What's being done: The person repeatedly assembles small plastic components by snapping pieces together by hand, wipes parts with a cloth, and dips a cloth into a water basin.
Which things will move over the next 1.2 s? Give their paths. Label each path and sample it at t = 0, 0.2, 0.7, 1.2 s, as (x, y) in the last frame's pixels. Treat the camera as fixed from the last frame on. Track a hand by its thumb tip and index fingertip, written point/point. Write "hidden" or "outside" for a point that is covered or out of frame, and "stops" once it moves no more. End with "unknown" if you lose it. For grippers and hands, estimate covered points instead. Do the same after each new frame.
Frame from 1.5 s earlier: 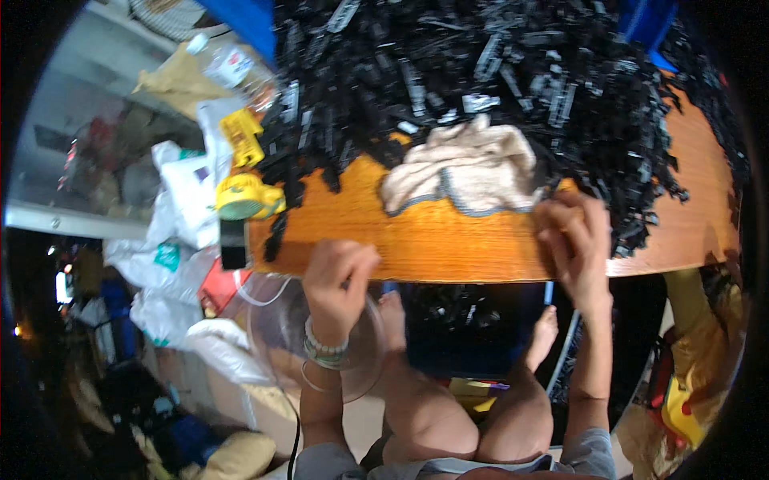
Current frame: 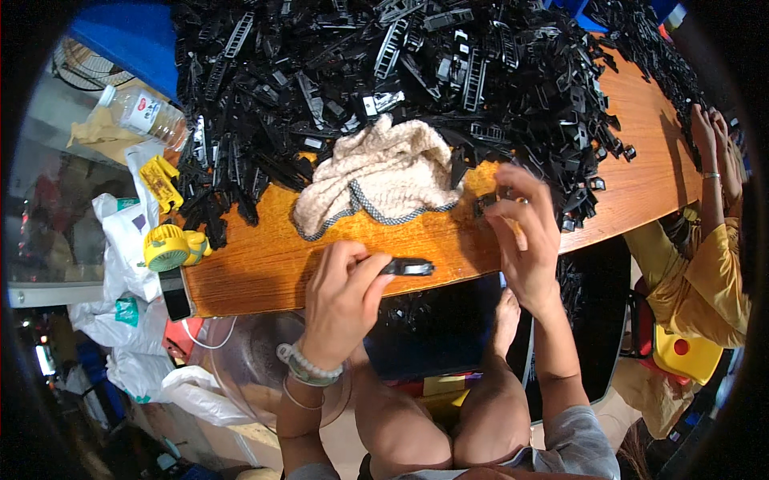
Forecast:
long black plastic clip body: (405, 266) (443, 249) stops
small black plastic piece with hole: (488, 204) (491, 219) (476, 245) (474, 240)
left hand: (386, 276)/(385, 255) (423, 263)/(417, 243) stops
right hand: (493, 215)/(494, 206) (501, 220)/(487, 200) (479, 249)/(472, 223) (474, 251)/(473, 226)

